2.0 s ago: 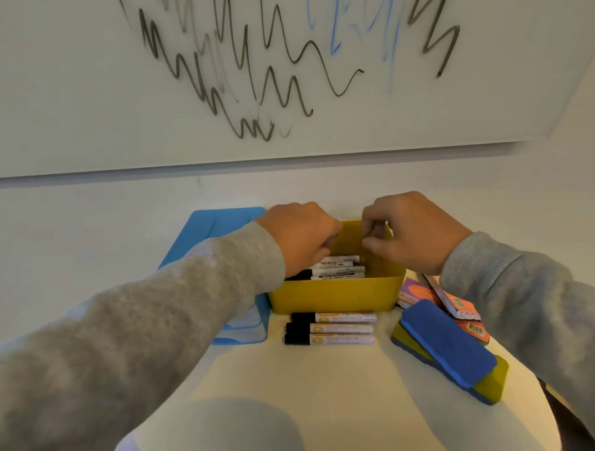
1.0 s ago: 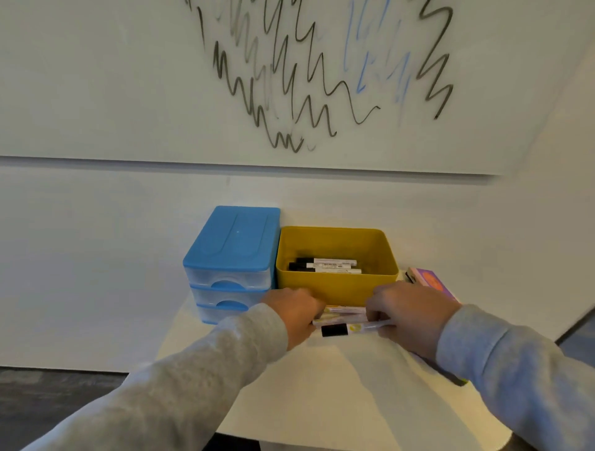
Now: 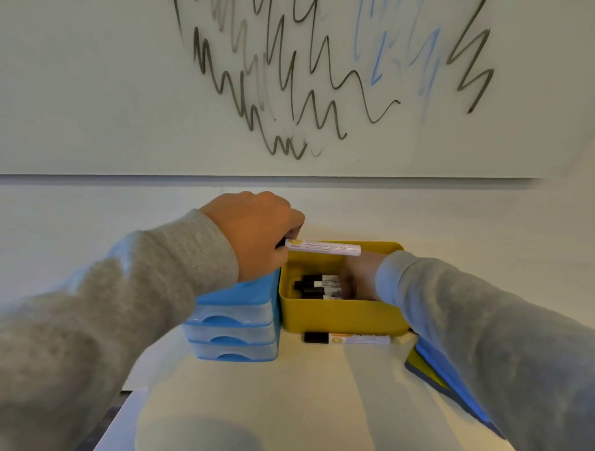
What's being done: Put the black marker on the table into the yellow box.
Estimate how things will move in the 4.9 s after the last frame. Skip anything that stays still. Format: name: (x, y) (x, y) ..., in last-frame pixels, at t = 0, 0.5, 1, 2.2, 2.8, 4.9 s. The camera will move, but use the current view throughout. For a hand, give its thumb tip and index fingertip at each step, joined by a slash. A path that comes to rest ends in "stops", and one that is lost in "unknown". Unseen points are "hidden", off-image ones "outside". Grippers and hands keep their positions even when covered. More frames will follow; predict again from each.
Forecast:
white marker with black cap: (327, 294) (339, 297) hidden hidden hidden hidden
white marker with black cap: (319, 246) (326, 250) (348, 291) hidden hidden hidden
white marker with black cap: (347, 339) (347, 339) (347, 339) (347, 339) (344, 341) (335, 287)
left hand: (293, 239)/(292, 238) (300, 245)/(300, 245) (324, 293)/(325, 301) (316, 278)/(316, 274) (311, 255)/(310, 261) (308, 253)/(305, 264)
right hand: (348, 294)/(347, 290) (363, 294)/(371, 284) (383, 275)/(384, 272) (345, 327)/(341, 325) (350, 338)/(346, 339) (367, 280)/(370, 274)

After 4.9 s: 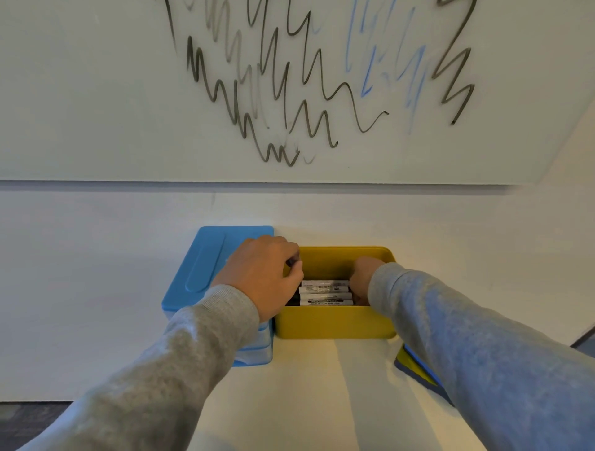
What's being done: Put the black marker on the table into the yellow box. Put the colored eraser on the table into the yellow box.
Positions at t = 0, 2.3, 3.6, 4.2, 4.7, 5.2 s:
orange and purple eraser: hidden (456, 309) (421, 245) (429, 238) (404, 247) (384, 271)
orange and purple eraser: hidden (445, 332) (356, 248) (346, 228) (341, 232) (353, 245)
left hand: (300, 257)/(297, 268) (414, 310)/(416, 287) (366, 211)/(348, 219) (338, 203)/(337, 216) (330, 203)/(319, 213) (362, 232)/(339, 214)
right hand: (356, 282)/(359, 276) (435, 291)/(439, 282) (410, 212)/(405, 217) (446, 232)/(464, 227) (402, 233)/(422, 231) (392, 239)/(402, 255)

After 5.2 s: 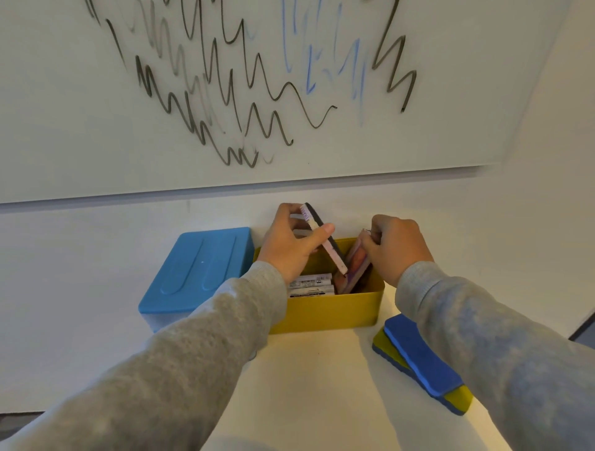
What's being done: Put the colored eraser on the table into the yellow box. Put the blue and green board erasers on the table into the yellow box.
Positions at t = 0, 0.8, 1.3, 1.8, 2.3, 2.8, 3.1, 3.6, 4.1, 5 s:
orange and purple eraser: (357, 262) (371, 255) (375, 256) (369, 256) (361, 278) stops
orange and purple eraser: (324, 239) (353, 256) (359, 256) (353, 257) (345, 272) stops
blue board eraser: (423, 355) (423, 355) (423, 355) (423, 355) (423, 355) (386, 364) (358, 355) (340, 355) (294, 283) (301, 257)
green board eraser: (419, 377) (419, 377) (419, 377) (419, 377) (419, 377) (396, 403) (360, 400) (355, 392) (375, 270) (369, 272)
left hand: (330, 226)/(309, 210) (351, 263)/(349, 234) (360, 267)/(346, 237) (355, 267)/(344, 233) (342, 265)/(344, 240) (378, 345)/(369, 329) (381, 384)/(349, 315) (344, 367)/(336, 321) (292, 283)/(295, 239) (307, 259)/(285, 220)
right hand: (366, 231)/(375, 246) (361, 230)/(357, 224) (372, 235)/(356, 221) (362, 257)/(361, 227) (383, 268)/(384, 245) (408, 333)/(406, 346) (391, 372)/(377, 353) (363, 366)/(368, 342) (397, 254)/(398, 216) (361, 267)/(369, 246)

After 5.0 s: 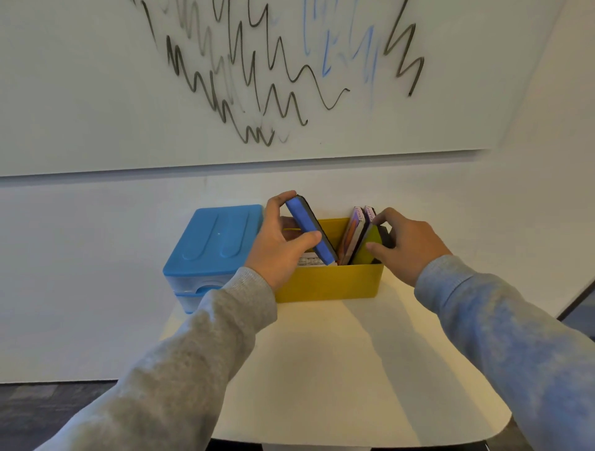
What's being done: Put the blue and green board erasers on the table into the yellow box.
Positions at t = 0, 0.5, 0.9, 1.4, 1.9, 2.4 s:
blue board eraser: (311, 230) (347, 241) (359, 249) stops
left hand: (317, 231)/(297, 195) (355, 261)/(354, 219) (360, 255)/(358, 219) (359, 251)/(357, 232) (363, 238)/(355, 229) (364, 247)/(354, 232)
right hand: (365, 241)/(373, 223) (378, 235)/(372, 218) (375, 235)/(374, 219) (380, 234)/(380, 221) (373, 234)/(378, 218) (373, 236)/(377, 218)

